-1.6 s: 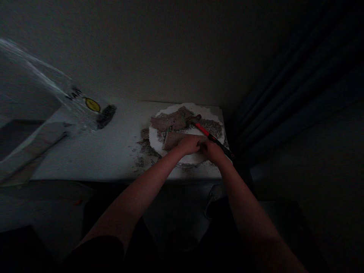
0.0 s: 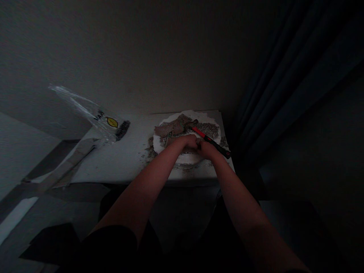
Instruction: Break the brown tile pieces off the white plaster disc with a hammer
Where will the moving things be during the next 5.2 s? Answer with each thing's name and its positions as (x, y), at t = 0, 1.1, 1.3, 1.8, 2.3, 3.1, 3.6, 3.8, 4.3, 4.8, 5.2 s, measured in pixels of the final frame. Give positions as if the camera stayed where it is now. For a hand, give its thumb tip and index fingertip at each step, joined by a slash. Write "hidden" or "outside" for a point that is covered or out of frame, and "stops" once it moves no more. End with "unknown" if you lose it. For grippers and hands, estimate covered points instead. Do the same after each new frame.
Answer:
left hand: (197, 151)/(195, 148) (198, 149)/(201, 149) (198, 150)/(200, 150) (196, 148)/(197, 147) (197, 148)/(200, 147) (183, 121)/(182, 121) (154, 162)/(151, 165) (154, 162)/(155, 161) (159, 165)/(161, 166) (157, 166)/(159, 167) (148, 162)/(148, 160)
right hand: (198, 150)/(195, 143) (195, 152)/(196, 146) (195, 152)/(197, 145) (194, 152)/(195, 145) (194, 151)/(197, 145) (195, 152)/(198, 145) (196, 152)/(199, 146) (197, 153)/(200, 146) (219, 144)/(220, 144) stops

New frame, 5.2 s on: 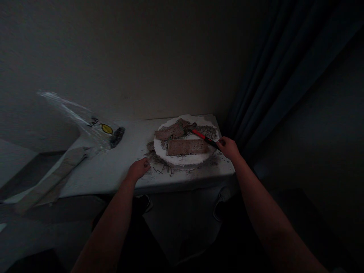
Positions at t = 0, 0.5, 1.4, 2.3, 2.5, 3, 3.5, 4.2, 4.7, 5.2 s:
hammer with red and black handle: (205, 138) (205, 138) (205, 138) (205, 138) (205, 138) (212, 127) (214, 157) (200, 158) (203, 157) (203, 153)
left hand: (150, 166)/(149, 165) (190, 149)/(190, 149) (193, 148)/(193, 148) (193, 149)/(193, 149) stops
right hand: (218, 142)/(218, 142) (200, 153)/(201, 153) (201, 153)/(201, 153) (203, 148)/(203, 147) (209, 146)/(211, 140) (215, 144)/(217, 137) (216, 177)/(217, 163) (202, 176)/(204, 161) (204, 175)/(207, 159) (203, 174)/(206, 159)

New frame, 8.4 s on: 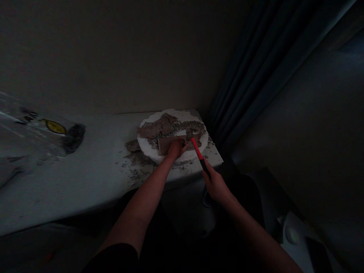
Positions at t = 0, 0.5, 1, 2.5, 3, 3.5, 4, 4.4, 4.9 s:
left hand: (188, 145)/(186, 146) (188, 145)/(186, 146) (187, 145)/(186, 147) (187, 149)/(184, 140) (187, 149)/(185, 139) (180, 144)/(179, 134) (142, 170)/(137, 171) (147, 170)/(143, 166) (164, 140)/(163, 136)
right hand: (204, 172)/(203, 157) (205, 172)/(205, 156) (202, 172)/(204, 157) (201, 174)/(202, 160) (203, 175)/(204, 160) (205, 169)/(206, 155) (206, 165)/(206, 154) stops

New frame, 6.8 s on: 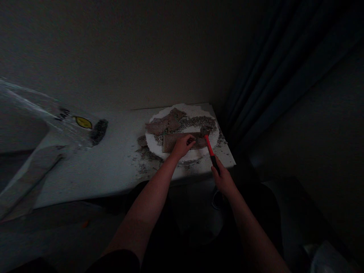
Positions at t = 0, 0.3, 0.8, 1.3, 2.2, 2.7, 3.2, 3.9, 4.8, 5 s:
hammer with red and black handle: (211, 152) (213, 155) (211, 152) (212, 152) (204, 157) (206, 156) (209, 152) (205, 157) (209, 155) (204, 157)
right hand: (212, 167)/(213, 154) (215, 173)/(216, 156) (213, 175)/(214, 157) (213, 176)/(215, 157) (208, 176)/(210, 158) (209, 176)/(210, 159) (208, 177)/(211, 159) (208, 176)/(210, 159) (210, 176)/(213, 159) (208, 177)/(210, 161)

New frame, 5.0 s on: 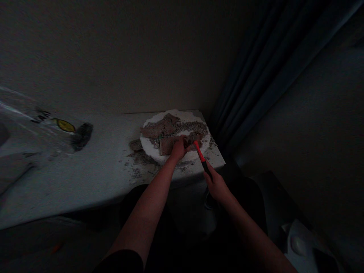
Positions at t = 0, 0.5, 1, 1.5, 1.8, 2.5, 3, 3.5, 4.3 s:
left hand: (190, 147)/(188, 139) (189, 152)/(188, 137) (186, 154)/(187, 140) (185, 153)/(186, 140) (156, 146)/(155, 141) (154, 168)/(151, 164) (182, 147)/(183, 146) (188, 142)/(188, 141) (192, 144)/(193, 143)

